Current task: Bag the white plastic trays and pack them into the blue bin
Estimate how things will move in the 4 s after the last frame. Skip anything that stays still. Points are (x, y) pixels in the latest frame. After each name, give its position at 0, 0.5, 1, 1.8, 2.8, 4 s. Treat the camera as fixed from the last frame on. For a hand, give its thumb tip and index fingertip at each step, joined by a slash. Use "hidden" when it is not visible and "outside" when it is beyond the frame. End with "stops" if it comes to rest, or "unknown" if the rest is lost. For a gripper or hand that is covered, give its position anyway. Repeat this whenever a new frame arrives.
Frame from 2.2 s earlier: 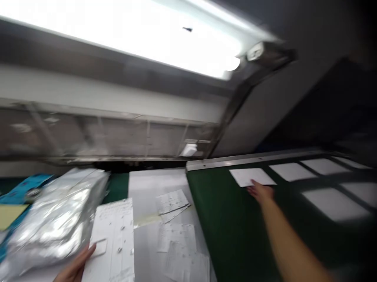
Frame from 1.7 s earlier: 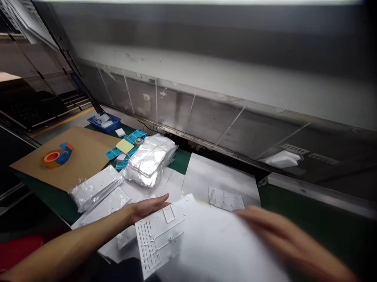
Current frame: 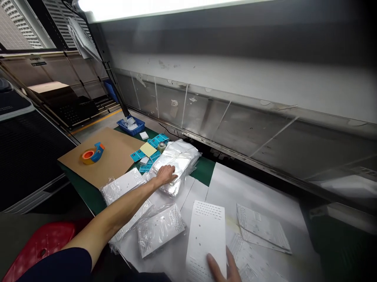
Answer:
white plastic tray: hidden hidden (195, 227) (178, 165) hidden (196, 255)
clear plastic bag: (174, 166) (173, 164) (174, 163) (172, 163) (184, 261) outside
left hand: (178, 174)/(175, 171) (176, 174)/(173, 173) (175, 170)/(173, 170) (170, 159)/(170, 165) (186, 243)/(188, 255) (186, 251)/(185, 265)

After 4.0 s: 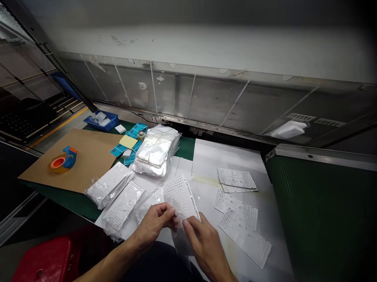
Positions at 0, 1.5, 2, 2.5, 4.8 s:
white plastic tray: (181, 205) (179, 242) (175, 228) (170, 212) hidden
clear plastic bag: (183, 231) (182, 232) (174, 221) (165, 208) hidden
left hand: (176, 209)/(177, 220) (166, 211)/(173, 207) unknown
right hand: (187, 222)/(186, 232) (199, 234)/(198, 236) unknown

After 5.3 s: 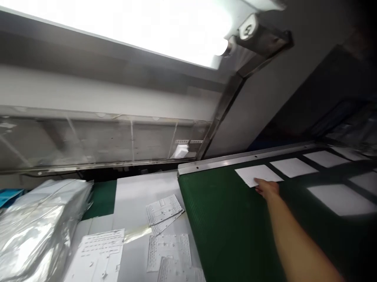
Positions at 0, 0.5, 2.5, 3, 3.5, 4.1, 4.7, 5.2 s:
white plastic tray: (225, 266) hidden hidden hidden hidden outside outside outside
clear plastic bag: hidden hidden (14, 234) (12, 235) (7, 237) outside outside hidden

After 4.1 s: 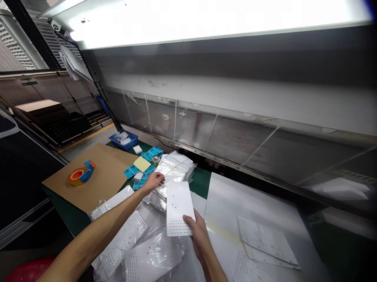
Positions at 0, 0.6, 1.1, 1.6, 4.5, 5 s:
white plastic tray: (179, 208) (174, 183) (176, 191) hidden outside outside
clear plastic bag: (168, 174) (164, 182) (63, 224) outside outside outside
left hand: (166, 175)/(166, 178) (153, 191)/(155, 196) (44, 210)/(49, 201) outside outside outside
right hand: (185, 215)/(186, 207) (177, 181)/(176, 181) (184, 197)/(191, 189) unknown

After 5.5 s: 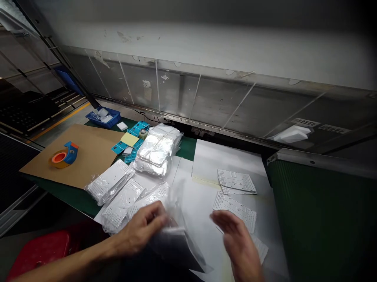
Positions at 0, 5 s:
white plastic tray: (180, 244) (151, 207)
clear plastic bag: (178, 233) (151, 207)
left hand: (164, 218)/(168, 225) (169, 152)/(169, 153)

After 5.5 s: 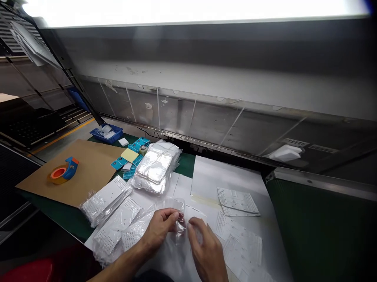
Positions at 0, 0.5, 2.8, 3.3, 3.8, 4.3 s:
white plastic tray: hidden hidden (176, 264) (181, 279) outside (139, 243)
clear plastic bag: (180, 227) (182, 245) (178, 253) (181, 276) outside (139, 243)
left hand: (179, 211)/(183, 216) (181, 223)/(185, 231) (173, 225)/(187, 244) (161, 255)/(168, 241) (187, 276)/(204, 280) (123, 239)/(128, 230)
right hand: (190, 227)/(188, 224) (192, 237)/(190, 238) (206, 250)/(206, 245) unknown

